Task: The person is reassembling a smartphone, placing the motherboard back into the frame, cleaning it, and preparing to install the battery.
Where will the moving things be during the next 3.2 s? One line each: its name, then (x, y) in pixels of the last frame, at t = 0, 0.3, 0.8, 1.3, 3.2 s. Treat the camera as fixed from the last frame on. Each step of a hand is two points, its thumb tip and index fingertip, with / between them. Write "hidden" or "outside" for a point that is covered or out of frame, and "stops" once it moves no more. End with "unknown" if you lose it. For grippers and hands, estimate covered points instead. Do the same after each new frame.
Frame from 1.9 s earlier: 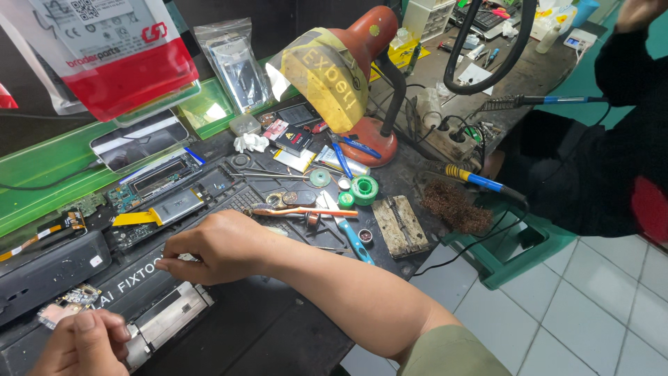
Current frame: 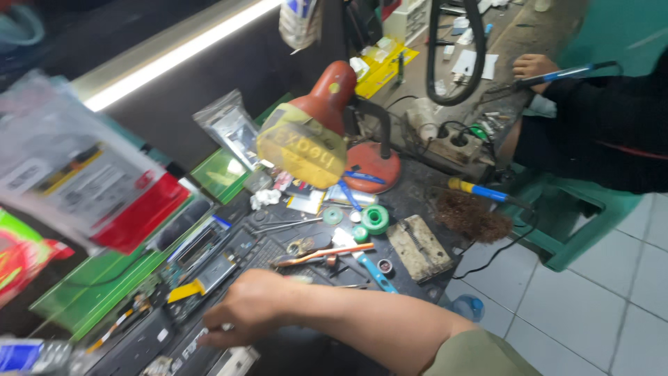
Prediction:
left hand: (240, 374)/(234, 375) outside outside outside outside
right hand: (203, 343)/(225, 331) (206, 357)/(235, 344) outside outside outside

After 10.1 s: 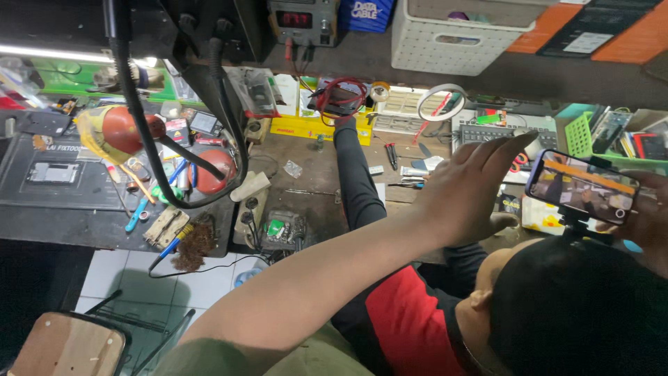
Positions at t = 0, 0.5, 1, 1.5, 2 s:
left hand: (513, 235)/(531, 141) (530, 219)/(598, 162) (539, 228)/(613, 190) (527, 230)/(588, 187) (500, 279)/(532, 194)
right hand: (628, 205)/(624, 176) (613, 235)/(620, 184) (605, 236)/(601, 196) (573, 263)/(580, 191) (566, 227)/(580, 189)

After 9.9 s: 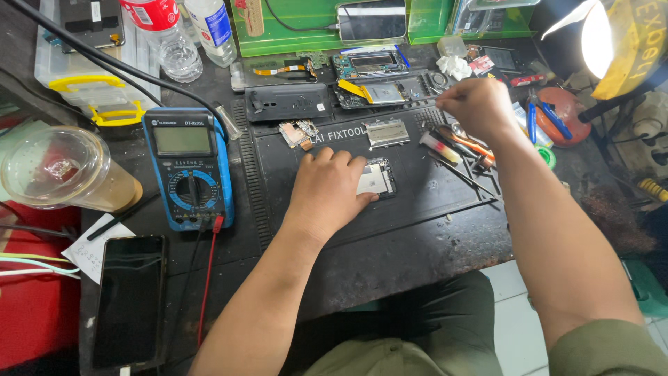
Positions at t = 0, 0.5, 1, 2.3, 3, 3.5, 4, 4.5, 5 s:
opened smartphone frame: (361, 180) (363, 181) (359, 182) (366, 192) stops
copper-shielded phone motherboard: (299, 133) (299, 133) (299, 133) (305, 133) (318, 138) (322, 130) (339, 136) (345, 131) (336, 140)
left hand: (372, 203)/(361, 170) (362, 205)/(352, 169) (343, 216)/(350, 163) (312, 155)/(292, 135) (326, 163)/(305, 131) (318, 141)/(316, 116) (328, 142)/(328, 118) (331, 141)/(329, 117) (333, 157)/(331, 114)
right hand: (445, 113)/(444, 106) (484, 111)/(480, 101) (397, 183)/(408, 148) (377, 215)/(390, 173) (378, 214)/(393, 173) (377, 217)/(390, 175) stops

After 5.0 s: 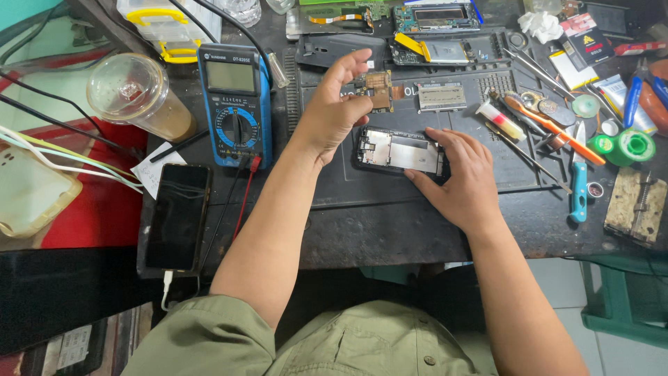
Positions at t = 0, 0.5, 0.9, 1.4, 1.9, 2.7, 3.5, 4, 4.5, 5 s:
copper-shielded phone motherboard: (376, 91) (380, 95) (379, 117) (380, 130) (387, 124) (373, 84) (342, 69) (345, 63) (353, 64) (365, 52)
small yellow and red flux syringe: (501, 120) (501, 120) (501, 120) (501, 120) (501, 120) (501, 120) (530, 73) (522, 58) (532, 54) (542, 51)
metal tweezers: (539, 73) (539, 73) (539, 73) (539, 73) (539, 73) (539, 73) hidden hidden (518, 55) (417, 51)
left hand: (369, 109)/(374, 63) (391, 124)/(383, 74) (366, 119)/(385, 96) (367, 123)/(389, 110) (382, 131)/(392, 105) (383, 94)/(368, 78) (349, 70)/(334, 63) (355, 68)/(342, 64) (361, 73)/(349, 68) (374, 49)/(364, 48)
right hand: (411, 178)/(428, 139) (411, 177)/(429, 139) (406, 183)/(431, 136) (408, 183)/(433, 135) (409, 181)/(434, 137) (548, 159)/(551, 158) (536, 82)/(549, 84) (527, 72)/(540, 77) (520, 76)/(534, 67) (444, 60)/(437, 48)

